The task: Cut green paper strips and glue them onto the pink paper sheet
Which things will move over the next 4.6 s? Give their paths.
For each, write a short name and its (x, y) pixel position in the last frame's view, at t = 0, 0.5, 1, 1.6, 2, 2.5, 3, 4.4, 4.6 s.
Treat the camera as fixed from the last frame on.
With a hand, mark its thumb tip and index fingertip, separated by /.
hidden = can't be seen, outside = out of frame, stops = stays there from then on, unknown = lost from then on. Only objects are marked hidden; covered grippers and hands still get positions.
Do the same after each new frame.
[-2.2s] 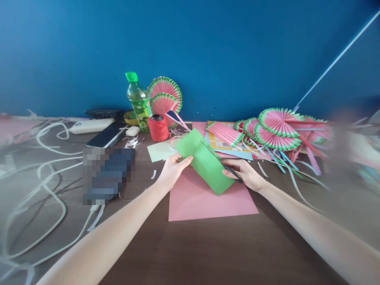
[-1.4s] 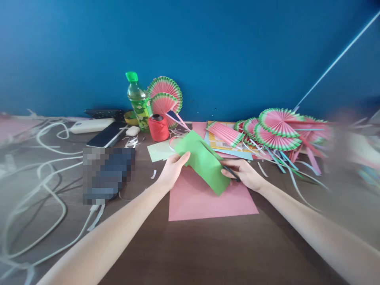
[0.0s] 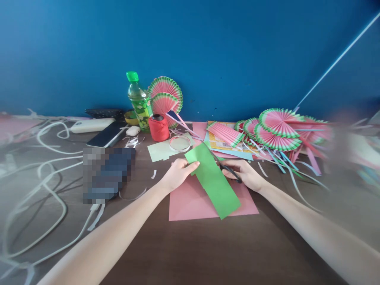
green paper sheet: (212, 179) (213, 178) (214, 178) (205, 163) (200, 157) (191, 147) (187, 138) (208, 148) (207, 148)
black-handled scissors: (223, 166) (222, 166) (223, 165) (226, 159) (226, 162) (225, 163) (223, 171) stops
left hand: (200, 164)/(189, 175) (198, 162)/(193, 172) (193, 158)/(191, 169) (184, 150)/(191, 154) (188, 151)/(189, 146) (178, 149)/(178, 147) (173, 141)/(176, 138) (193, 150)/(196, 147) (193, 151)/(196, 148)
right hand: (221, 172)/(212, 166) (221, 171)/(215, 169) (221, 170)/(213, 167) (224, 165)/(219, 163) (221, 173)/(219, 165) (224, 168)/(220, 167) (217, 179)/(217, 174) (221, 181)/(216, 181) (221, 181)/(216, 181)

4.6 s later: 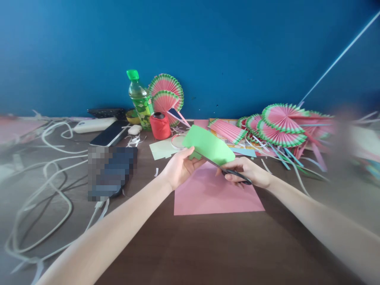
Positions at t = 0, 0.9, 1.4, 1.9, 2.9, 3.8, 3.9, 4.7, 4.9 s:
green paper sheet: (209, 145) (211, 148) (211, 148) (211, 147) hidden (153, 150) stops

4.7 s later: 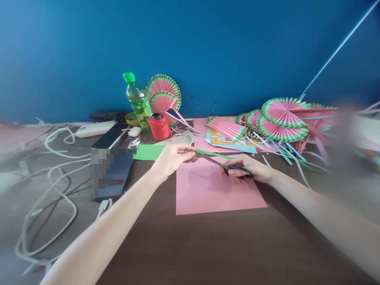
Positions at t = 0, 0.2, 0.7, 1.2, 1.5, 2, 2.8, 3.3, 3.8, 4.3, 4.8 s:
black-handled scissors: (225, 167) (224, 167) (224, 167) (225, 168) (225, 168) (225, 174) (231, 177) (223, 185) (259, 178) stops
short green paper piece: (198, 151) (198, 151) (199, 152) (191, 152) (186, 152) (179, 153) (182, 172) (189, 167) stops
pink paper sheet: (217, 184) (217, 184) (217, 184) (217, 184) (217, 184) (216, 181) (223, 185) (213, 188) (210, 185) stops
left hand: (195, 154)/(197, 152) (195, 155)/(198, 152) (196, 156)/(199, 153) (198, 160)/(199, 155) (198, 161)/(201, 155) (185, 160)/(188, 153) (174, 174)/(184, 173) (188, 167)/(190, 167) (189, 165)/(188, 167) (189, 168)/(188, 167) (189, 170)/(187, 168)
right hand: (228, 173)/(223, 176) (227, 174)/(222, 176) (227, 174)/(223, 176) (227, 174)/(223, 176) (227, 175)/(223, 177) (227, 183)/(221, 182) (245, 181)/(226, 175) (242, 189)/(228, 183) unknown

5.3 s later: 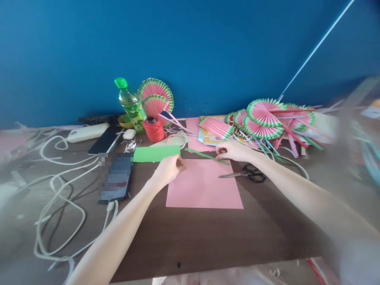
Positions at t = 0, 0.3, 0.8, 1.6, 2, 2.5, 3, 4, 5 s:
long green paper strip: (207, 156) (207, 165) (206, 165) (205, 165) (204, 165) stops
left hand: (184, 169)/(182, 168) (183, 169)/(182, 168) (182, 167)/(181, 167) (172, 162)/(174, 160) (172, 164)/(173, 163) (175, 165)/(174, 165) (174, 166)/(174, 165) (170, 159)/(167, 161) (165, 171)/(163, 172)
right hand: (215, 158)/(222, 156) (217, 165)/(225, 158) (211, 166)/(221, 159) (209, 167)/(220, 159) (208, 165)/(220, 159) (208, 163)/(220, 158) (207, 163)/(220, 158) (206, 160)/(220, 158) (207, 158)/(215, 159)

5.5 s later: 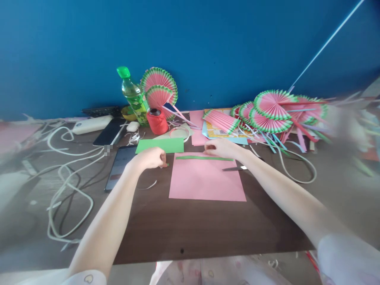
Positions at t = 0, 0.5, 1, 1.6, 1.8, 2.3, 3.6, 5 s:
short green paper piece: (167, 165) hidden hidden (181, 148) (179, 154) (178, 157) stops
left hand: (165, 166)/(164, 167) (165, 162)/(167, 162) (167, 161)/(167, 162) (182, 149)/(180, 149) (180, 152)/(180, 150) (173, 154)/(174, 153) (182, 156)/(181, 155) (179, 155)/(180, 155)

